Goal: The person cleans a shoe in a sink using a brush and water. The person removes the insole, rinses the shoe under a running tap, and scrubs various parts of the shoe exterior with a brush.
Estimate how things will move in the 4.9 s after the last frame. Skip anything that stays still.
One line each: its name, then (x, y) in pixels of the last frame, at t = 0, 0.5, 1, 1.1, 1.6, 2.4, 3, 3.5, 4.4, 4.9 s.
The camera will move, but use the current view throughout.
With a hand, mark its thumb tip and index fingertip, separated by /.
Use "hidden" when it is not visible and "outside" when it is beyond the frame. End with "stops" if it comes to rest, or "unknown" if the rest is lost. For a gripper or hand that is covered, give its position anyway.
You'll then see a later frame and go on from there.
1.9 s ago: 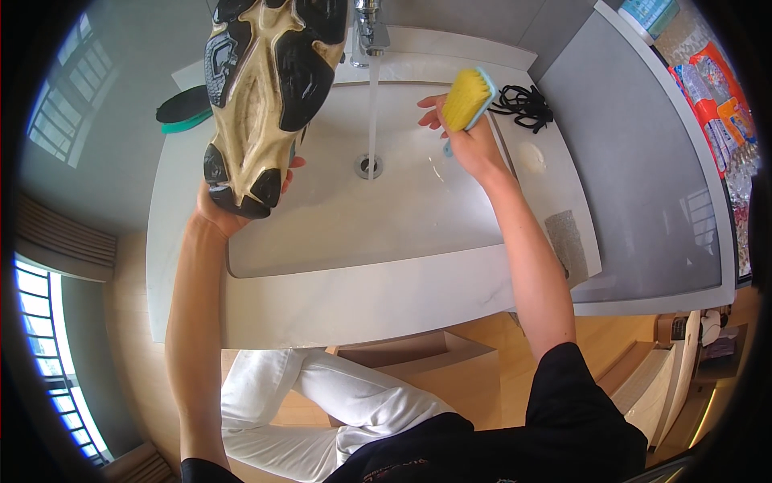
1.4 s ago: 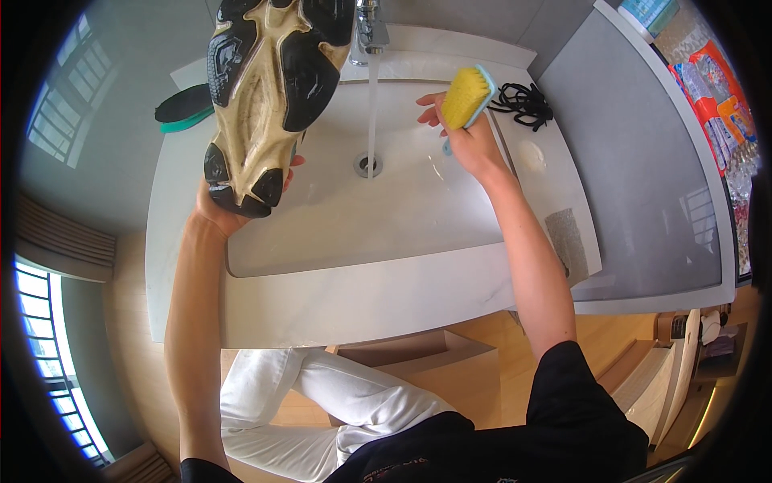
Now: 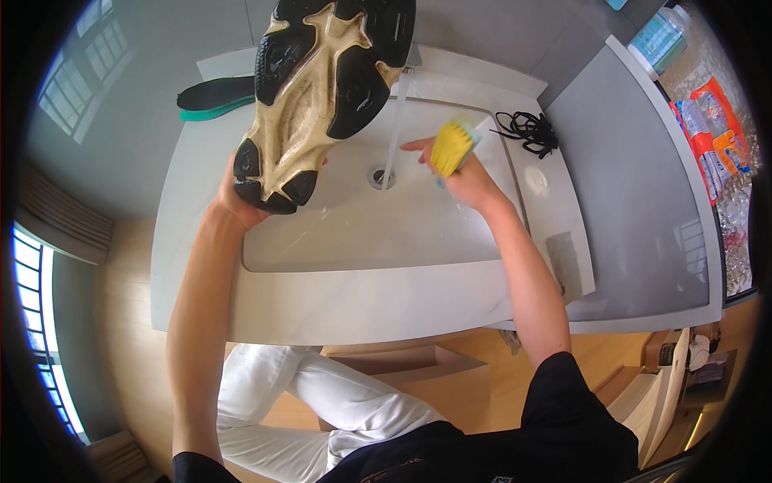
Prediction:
black and cream sneaker: (314, 94) (314, 90) (327, 84) (330, 86) (337, 87) (346, 94) (355, 101) (339, 87) (344, 104) (345, 106)
blue scrub brush with yellow bristles: (452, 151) (414, 191) (391, 201) (391, 206) (395, 221) (388, 195) (413, 202) (395, 210) (423, 211) (411, 235)
left hand: (260, 126)/(302, 124) (259, 130)/(293, 126) (262, 117)/(299, 112) (260, 113)/(299, 111) (257, 112)/(299, 112) (257, 117)/(304, 122) (260, 114)/(313, 122) (248, 111)/(293, 113) (286, 132)/(290, 135) (284, 134)/(289, 135)
right hand: (427, 153)/(413, 154) (430, 197)/(403, 183) (409, 204)/(392, 194) (413, 207)/(397, 199) (418, 215)/(406, 206) (412, 202)/(396, 193) (435, 210)/(420, 193) (428, 216)/(402, 199) (466, 225)/(436, 213) (451, 238)/(429, 229)

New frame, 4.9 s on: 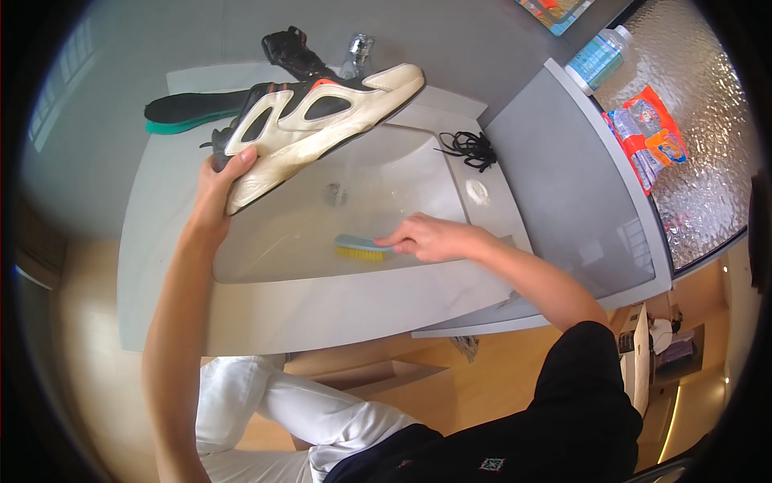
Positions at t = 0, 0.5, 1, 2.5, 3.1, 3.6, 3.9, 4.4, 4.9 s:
black and cream sneaker: (309, 126) (325, 163) (331, 200) (315, 205) (310, 212) (309, 213) (316, 208) (324, 221) (328, 227)
blue scrub brush with yellow bristles: (365, 246) (473, 190) (484, 188) (324, 205) (302, 199) (308, 202) (376, 213) (341, 223) (332, 222)
left hand: (256, 149)/(254, 152) (279, 176)/(256, 157) (303, 219)/(279, 174) (282, 178)/(276, 186) (281, 183)/(273, 186) (278, 183)/(275, 183) (284, 179)/(277, 183) (289, 192)/(293, 199) (286, 203)/(292, 198)
right hand: (404, 247)/(382, 240) (499, 216)/(488, 193) (503, 213)/(497, 193) (362, 210)/(343, 188) (344, 209)/(317, 186) (356, 211)/(330, 188) (407, 222)/(382, 200) (384, 232)/(356, 209) (379, 230)/(351, 207)

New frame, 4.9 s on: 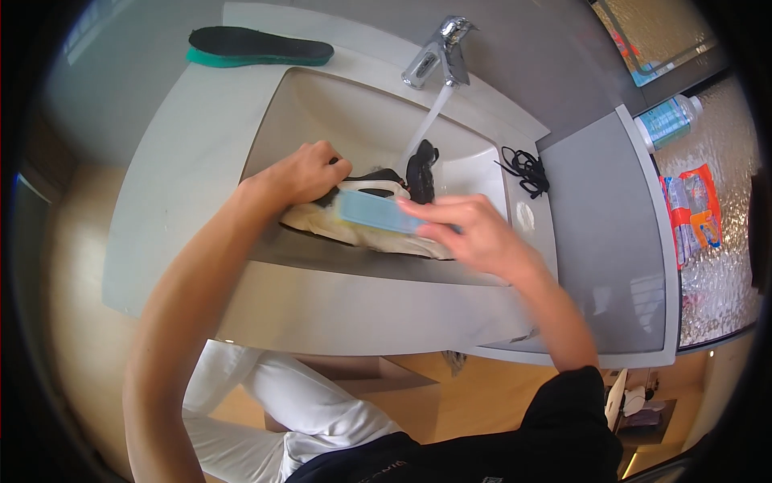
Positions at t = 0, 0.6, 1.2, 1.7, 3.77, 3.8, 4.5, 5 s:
black and cream sneaker: (368, 215) (366, 216) (362, 211) (372, 213) (358, 200) (358, 201) (352, 191) (357, 193)
blue scrub brush with yellow bristles: (381, 214) (364, 211) (363, 217) (352, 223) (395, 169) (395, 167) (390, 157) (377, 152)
left hand: (329, 177)/(337, 173) (327, 180)/(338, 175) (329, 178)/(337, 175) (333, 183)/(340, 180) (352, 166)/(345, 175) (358, 168)/(349, 175) (326, 200)/(335, 181) (330, 199)/(341, 182)
right hand: (430, 237)/(407, 205) (415, 236)/(391, 200) (418, 241)/(396, 209) (402, 244)/(379, 210) (413, 204)/(411, 179) (412, 199)/(411, 171) (406, 199)/(401, 163) (399, 201)/(399, 160)

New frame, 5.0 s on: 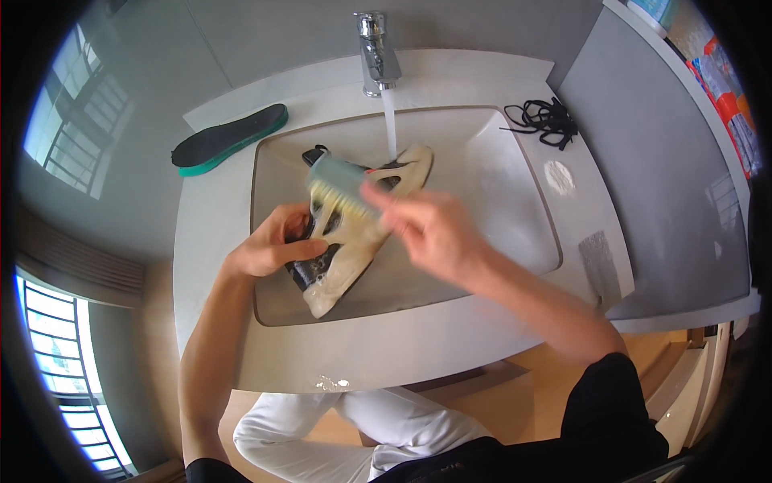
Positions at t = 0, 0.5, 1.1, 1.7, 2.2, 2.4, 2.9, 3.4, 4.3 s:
black and cream sneaker: (355, 229) (350, 227) (346, 232) (342, 232) (344, 233) (343, 231) (358, 238) (362, 252) (350, 243)
blue scrub brush with yellow bristles: (347, 188) (363, 178) (356, 185) (355, 184) (345, 193) (348, 191) (349, 273) (387, 274) (400, 270)
left hand: (327, 248)/(337, 226) (320, 248)/(327, 222) (324, 242)/(330, 223) (323, 244)/(333, 223) (323, 236)/(330, 217) (324, 237)/(330, 215) (337, 223)/(338, 236) (359, 236)/(350, 250) (340, 224)/(343, 234)
right hand: (394, 223)/(370, 187) (395, 228)/(368, 197) (385, 223)/(365, 190) (379, 234)/(358, 204) (379, 230)/(359, 198) (385, 231)/(363, 200) (411, 259)/(371, 256) (429, 268)/(393, 266) (447, 259)/(412, 256)

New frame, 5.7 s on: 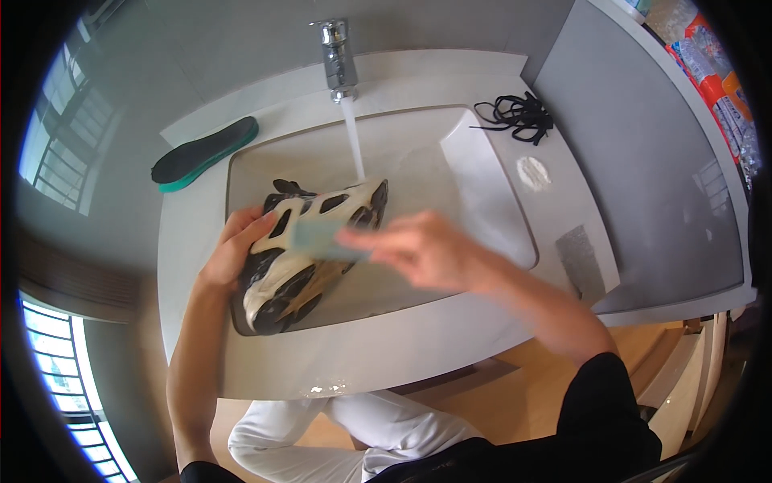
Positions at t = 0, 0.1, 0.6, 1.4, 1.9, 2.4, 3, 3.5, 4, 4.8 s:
blue scrub brush with yellow bristles: (330, 239) (316, 247) (350, 217) (334, 214) (315, 232) (314, 241) (314, 232) (325, 232) (345, 202) (317, 237)
left hand: (272, 215)/(285, 222) (272, 215)/(286, 223) (271, 217)/(277, 233) (267, 227)/(274, 241) (265, 234)/(271, 246) (265, 232)/(271, 241) (271, 228)/(275, 237) (271, 220)/(270, 232) stops
right hand: (375, 264)/(339, 239) (368, 263)/(335, 239) (379, 250)/(349, 222) (366, 253)/(332, 224) (352, 250)/(326, 230) (361, 252)/(327, 228) (368, 253)/(329, 224) (378, 245)/(339, 219) (384, 231)/(351, 208) (378, 244)/(342, 221)

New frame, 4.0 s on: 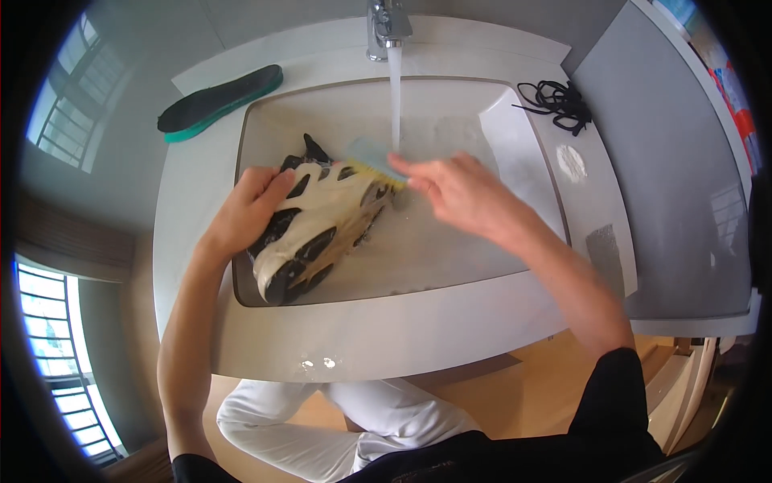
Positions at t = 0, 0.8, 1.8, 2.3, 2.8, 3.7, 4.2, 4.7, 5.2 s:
blue scrub brush with yellow bristles: (381, 164) (345, 200) (367, 177) (364, 178) (356, 195) (361, 189) (384, 163) (362, 194) (390, 159)
right hand: (420, 202)/(387, 171) (413, 215)/(375, 185) (412, 220)/(376, 187) (418, 210)/(395, 196) (422, 215)/(383, 179) (426, 200)/(398, 185) (421, 200)/(389, 174) (425, 199)/(395, 178) (430, 192)/(402, 165)

